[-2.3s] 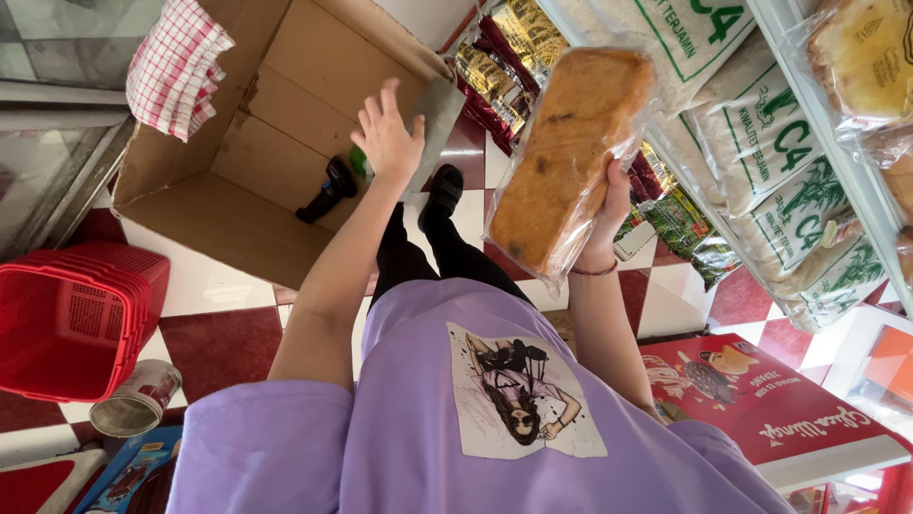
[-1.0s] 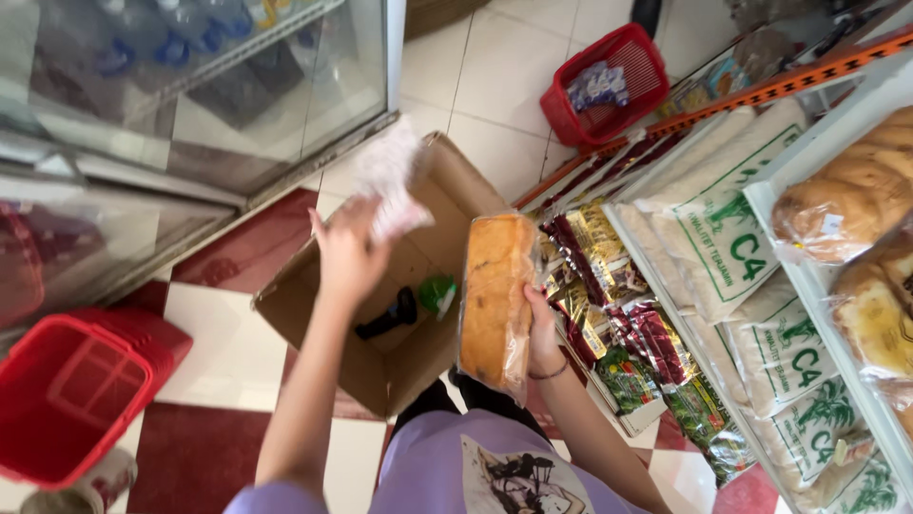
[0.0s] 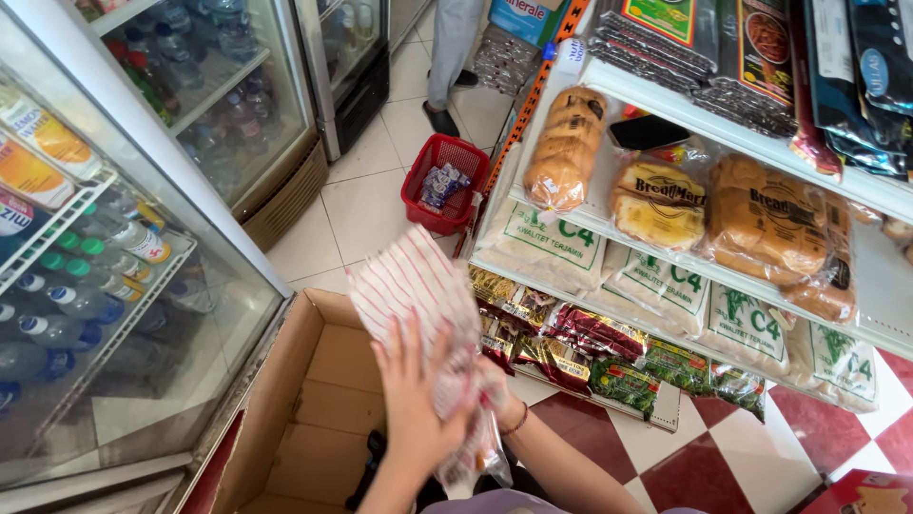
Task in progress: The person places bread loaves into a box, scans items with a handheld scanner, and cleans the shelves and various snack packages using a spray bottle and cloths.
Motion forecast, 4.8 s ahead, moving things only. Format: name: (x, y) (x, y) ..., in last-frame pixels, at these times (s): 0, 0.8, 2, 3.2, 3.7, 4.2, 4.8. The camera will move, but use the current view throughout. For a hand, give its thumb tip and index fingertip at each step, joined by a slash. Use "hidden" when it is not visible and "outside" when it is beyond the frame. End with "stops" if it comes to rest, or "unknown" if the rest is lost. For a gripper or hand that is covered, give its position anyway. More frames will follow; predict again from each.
wrapped Breadmart bread loaf: (468, 407) (466, 339) (468, 352) (462, 357) (462, 424) (491, 399) (493, 389)
red and white checkered cloth: (417, 307) (468, 361) (439, 393) (426, 349) (370, 349) (413, 419) (427, 429)
left hand: (475, 386)/(445, 326) (503, 453)/(487, 389) (491, 475)/(472, 406) (481, 420)/(431, 366) (379, 330)/(370, 309) (463, 467)/(433, 419) (403, 454)/(397, 439)
right hand: (470, 353)/(431, 339) (516, 315)/(451, 307) (486, 345)/(443, 341) (466, 410)/(451, 350) (475, 397)/(433, 405) (515, 362)/(461, 362) (521, 362)/(481, 356)

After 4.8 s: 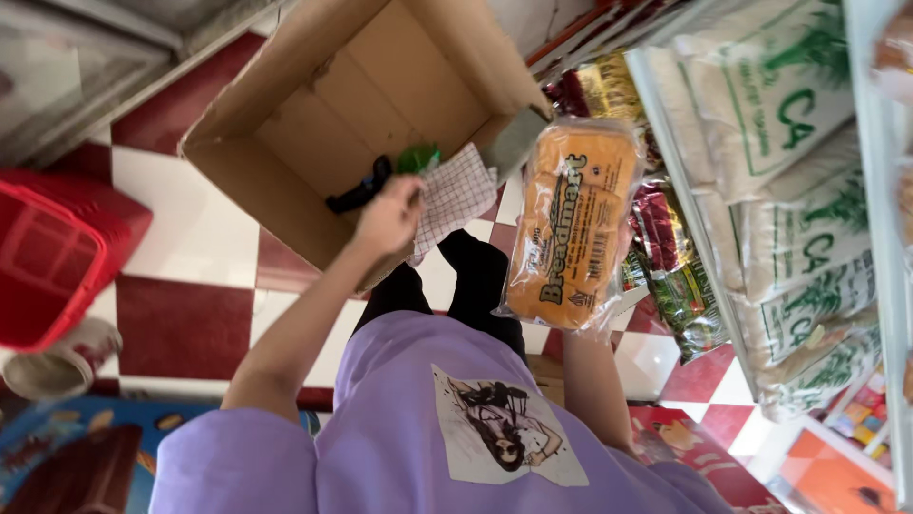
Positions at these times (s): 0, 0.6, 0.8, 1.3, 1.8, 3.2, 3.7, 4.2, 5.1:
wrapped Breadmart bread loaf: (573, 226) (510, 192) (520, 197) (610, 250) (709, 327) outside outside outside outside
black handheld barcode scanner: (359, 187) (359, 187) (387, 168) (512, 247) (685, 380) (868, 423) outside (842, 408) (492, 254)
left hand: (421, 206)/(421, 187) (373, 193)/(368, 165) (392, 198)/(374, 171) (487, 288)/(490, 265) (654, 398)/(671, 365) (828, 438)/(845, 411) (902, 451)/outside (817, 422)/(815, 399) (487, 263)/(479, 239)
right hand: (634, 226)/(588, 181) (555, 204)/(512, 186) (568, 210)/(525, 189) (650, 240)/(603, 206) (727, 309)/(697, 255) (888, 431)/outside outside outside (592, 218)/(596, 196)

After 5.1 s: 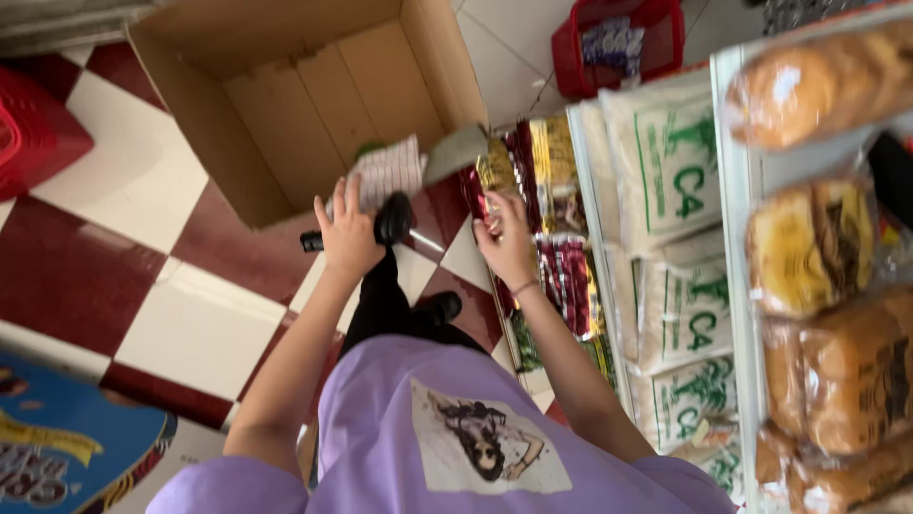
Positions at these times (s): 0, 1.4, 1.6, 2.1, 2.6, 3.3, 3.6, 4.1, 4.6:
red and white checkered cloth: (388, 171) (382, 69) (329, 81) (270, 166) (314, 174) (259, 181) (259, 199) (251, 256) (246, 314)
black handheld barcode scanner: (378, 224) (319, 100) (223, 104) (236, 120) outside (227, 14) (244, 42) (277, 115) (295, 187)
olive green cloth: (454, 151) (450, 115) (399, 138) (322, 95) (325, 152) (327, 203) (325, 227) (311, 293) (295, 357)
large open cardboard box: (314, 100) (314, 100) (314, 100) (314, 100) (348, 107) (366, 84) (377, 105) (386, 171) (386, 239)
left hand: (374, 237)/(372, 210) (311, 134)/(321, 93) (231, 146)/(240, 99) (230, 168)/(249, 155) (217, 7)/outside (211, 32)/(230, 16) (226, 60)/(242, 44) (258, 131)/(271, 114) (274, 200)/(296, 184)
right hand: (481, 219)/(487, 196) (476, 124)/(472, 114) (423, 146)/(427, 131) (317, 165)/(314, 116) (339, 160)/(351, 155) (286, 181)/(338, 199) (280, 209)/(326, 226) (276, 274)/(316, 290) (268, 333)/(302, 358)

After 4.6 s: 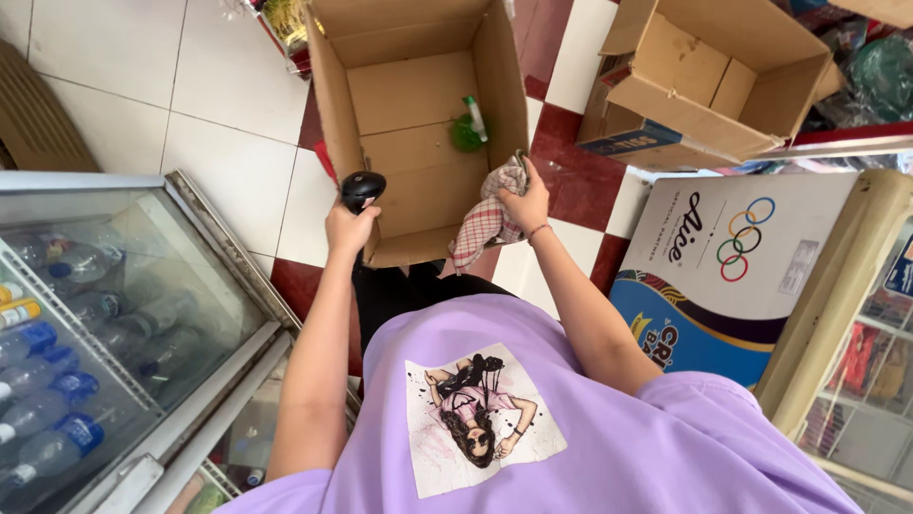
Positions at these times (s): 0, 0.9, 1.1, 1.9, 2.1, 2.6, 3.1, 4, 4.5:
red and white checkered cloth: (489, 214) (486, 207) (508, 212) (587, 468) outside outside outside outside outside
black handheld barcode scanner: (361, 193) (414, 158) (442, 178) (573, 414) (595, 461) outside outside outside outside
olive green cloth: (521, 163) (550, 185) (573, 214) outside outside outside outside outside outside
large open cardboard box: (417, 121) (452, 101) (446, 124) stops
left hand: (376, 207)/(359, 194) (411, 180)/(411, 152) (450, 198)/(458, 171) (575, 468)/(609, 456) (596, 513)/outside outside outside outside outside
right hand: (500, 189)/(521, 155) (519, 197)/(564, 185) (537, 210)/(579, 208) outside outside outside outside outside outside

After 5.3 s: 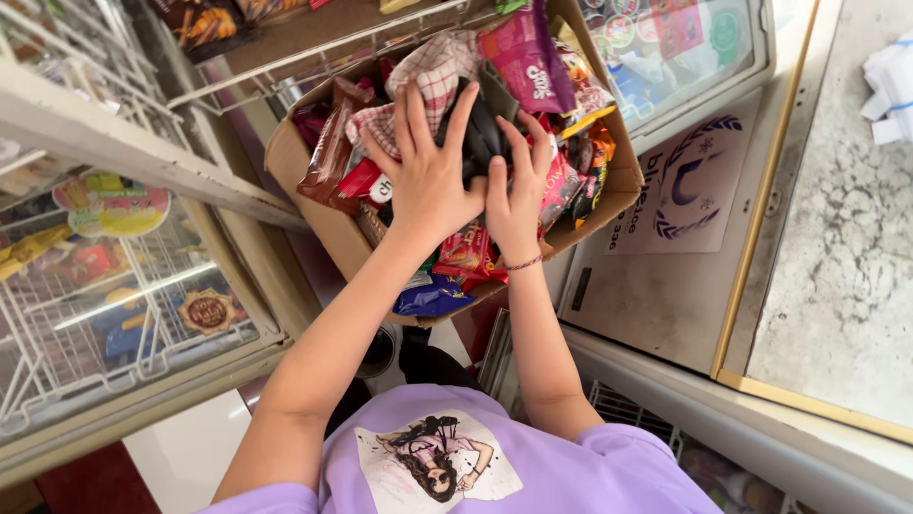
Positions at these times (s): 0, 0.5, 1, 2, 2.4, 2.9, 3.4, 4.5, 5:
olive green cloth: (496, 103) (468, 214) hidden hidden hidden hidden hidden hidden hidden
left hand: (488, 172)/(471, 84) (383, 313)/(355, 273) outside outside outside outside outside outside outside
right hand: (497, 156)/(502, 121) (500, 191)/(526, 162) (123, 478)/(77, 472) outside outside outside outside outside outside

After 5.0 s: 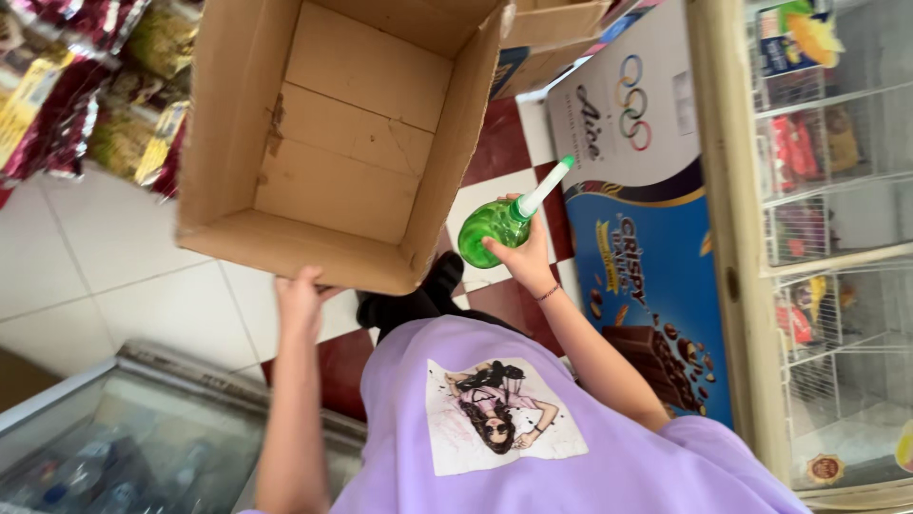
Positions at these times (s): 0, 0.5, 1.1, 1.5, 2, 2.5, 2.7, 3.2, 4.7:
large open cardboard box: (342, 136) (484, 18) outside outside outside hidden hidden hidden hidden
green spray bottle: (501, 228) (606, 148) outside outside outside (792, 196) (776, 304) (727, 443) (533, 377)
stack of red shopping baskets: (465, 430) (465, 430) (465, 430) (465, 430) (465, 430) (465, 430) (465, 430) (465, 430) (473, 394)
left hand: (316, 264)/(315, 251) (403, 71)/(411, 65) outside outside outside (830, 210)/(828, 199) (815, 320)/(807, 304) (757, 455)/(755, 455) (532, 395)/(531, 400)
right hand: (484, 240)/(508, 198) (593, 154)/(623, 117) outside outside outside (696, 277)/(705, 279) (621, 363)/(637, 368) (568, 416)/(571, 421) (463, 373)/(461, 374)

